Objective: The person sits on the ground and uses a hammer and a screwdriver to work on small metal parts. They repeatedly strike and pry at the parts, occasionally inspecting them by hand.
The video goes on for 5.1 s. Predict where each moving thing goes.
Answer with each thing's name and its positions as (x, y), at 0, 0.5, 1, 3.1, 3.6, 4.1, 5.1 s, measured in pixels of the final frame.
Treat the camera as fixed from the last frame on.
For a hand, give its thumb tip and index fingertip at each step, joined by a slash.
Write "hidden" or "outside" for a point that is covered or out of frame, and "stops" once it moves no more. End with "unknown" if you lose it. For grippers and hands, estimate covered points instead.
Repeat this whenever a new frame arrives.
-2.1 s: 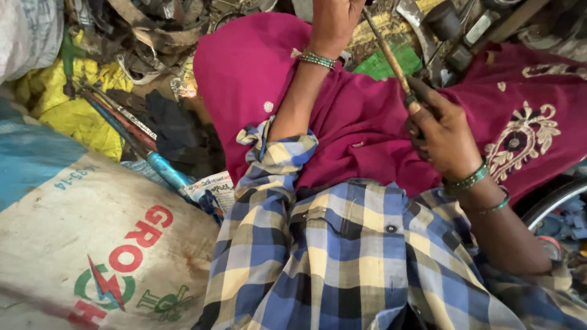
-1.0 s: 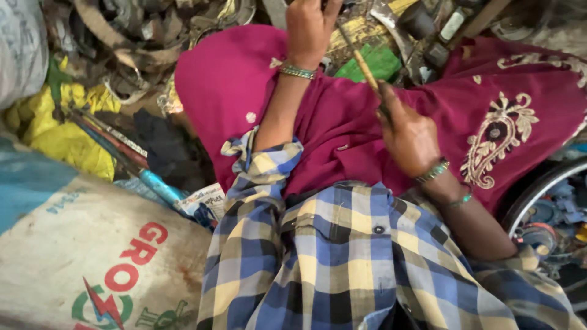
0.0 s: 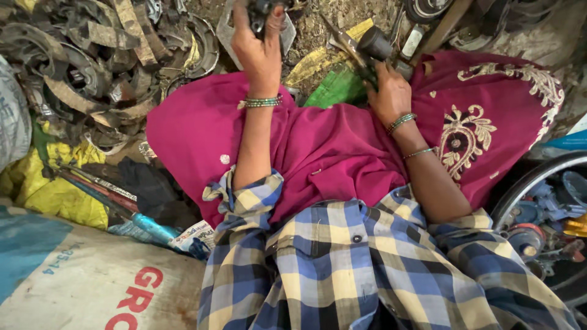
dark metal lever part: (266, 11) (324, 59) (358, 34) hidden hidden hidden hidden
small dark metal piece: hidden hidden (305, 26) (324, 38) (328, 38) hidden hidden
metal clamp bracket with curved rod: hidden hidden hidden hidden outside (470, 21) (375, 52)
left hand: (277, 13)/outside (306, 25)/(314, 20) (315, 23)/(316, 23) (336, 41)/(328, 32) (340, 41)/(329, 31) (361, 45)/outside (330, 18)/(333, 19)
right hand: (366, 84)/(376, 62) (335, 95)/(335, 85) (374, 64)/(368, 71) unknown

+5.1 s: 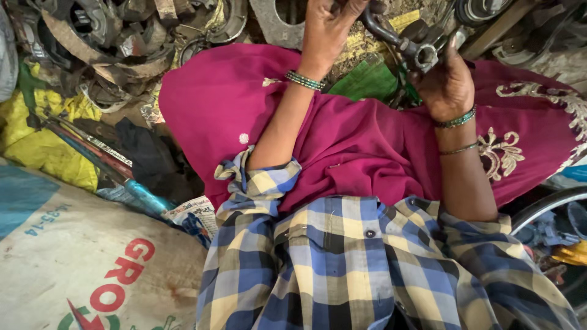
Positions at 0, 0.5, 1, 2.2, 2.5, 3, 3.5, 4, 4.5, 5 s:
metal clamp bracket with curved rod: (404, 46) (396, 52) (389, 54) (448, 23) (435, 38) (427, 34) (415, 48) (412, 48) (422, 30) (416, 37)
left hand: outside/(367, 2) (367, 14)/(377, 16) (343, 3)/(352, 20) (374, 32)/(371, 9) (376, 42)/(379, 22) (370, 33)/(369, 10) (378, 51)/(363, 28) (379, 49)/(358, 31) (359, 26)/(343, 22) (362, 21)/(348, 37)
right hand: (455, 40)/(437, 34) (421, 59)/(412, 45) (395, 71)/(411, 43) (510, 58)/(495, 14) (472, 93)/(476, 22) (481, 91)/(466, 29) (458, 40)/(426, 61) (458, 41)/(431, 56) (513, 47)/(440, 42) (505, 65)/(449, 66)

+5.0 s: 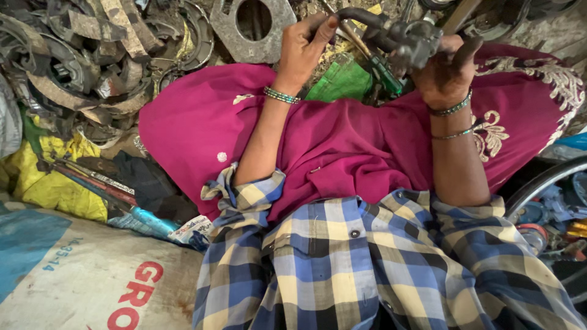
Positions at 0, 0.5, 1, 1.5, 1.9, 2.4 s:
left hand: (334, 22)/(326, 38) (335, 19)/(326, 34) (345, 37)/(320, 63) (361, 66)/(333, 83) (363, 80)/(353, 66) (361, 79)/(352, 65)
right hand: (487, 41)/(430, 50) (477, 37)/(421, 41) (436, 34)/(424, 34) (413, 18)/(413, 7) (413, 18)/(417, 7) (411, 19)/(419, 6)

